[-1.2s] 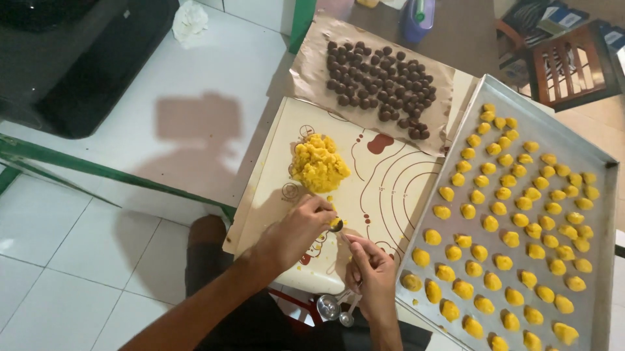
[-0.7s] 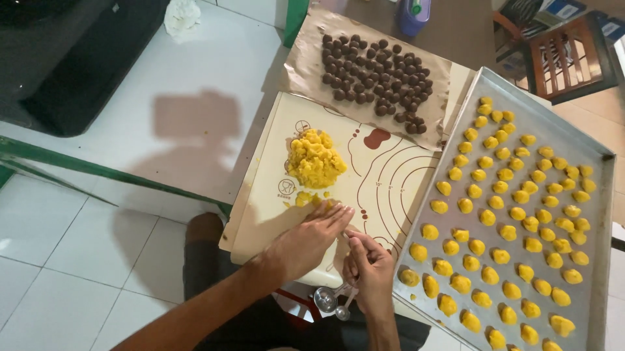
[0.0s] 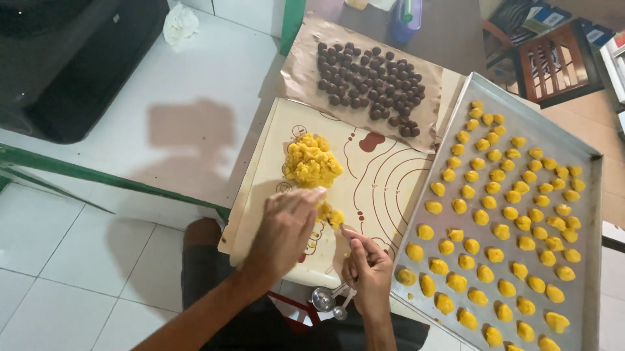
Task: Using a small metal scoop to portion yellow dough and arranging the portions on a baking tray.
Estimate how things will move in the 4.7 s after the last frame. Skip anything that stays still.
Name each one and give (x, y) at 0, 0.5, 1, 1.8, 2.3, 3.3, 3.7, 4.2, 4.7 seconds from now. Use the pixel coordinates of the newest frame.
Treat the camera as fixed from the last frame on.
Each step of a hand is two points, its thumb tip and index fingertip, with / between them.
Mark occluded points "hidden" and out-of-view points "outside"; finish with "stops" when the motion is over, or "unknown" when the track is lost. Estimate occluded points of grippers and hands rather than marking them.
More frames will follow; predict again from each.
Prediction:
left hand: (318, 209)/(324, 188) (306, 181)/(301, 163) (323, 231)/(336, 202) (334, 241)/(341, 204) (339, 236)/(333, 195) (320, 216)/(326, 199) (340, 230)/(339, 200) (340, 235)/(339, 198) (339, 240)/(349, 203)

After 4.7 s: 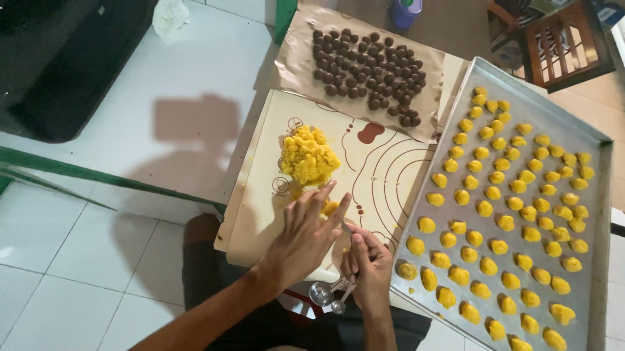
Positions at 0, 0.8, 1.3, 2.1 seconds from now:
left hand: (337, 234)/(347, 196) (333, 236)/(349, 214) (328, 229)/(331, 198) (333, 235)/(326, 193)

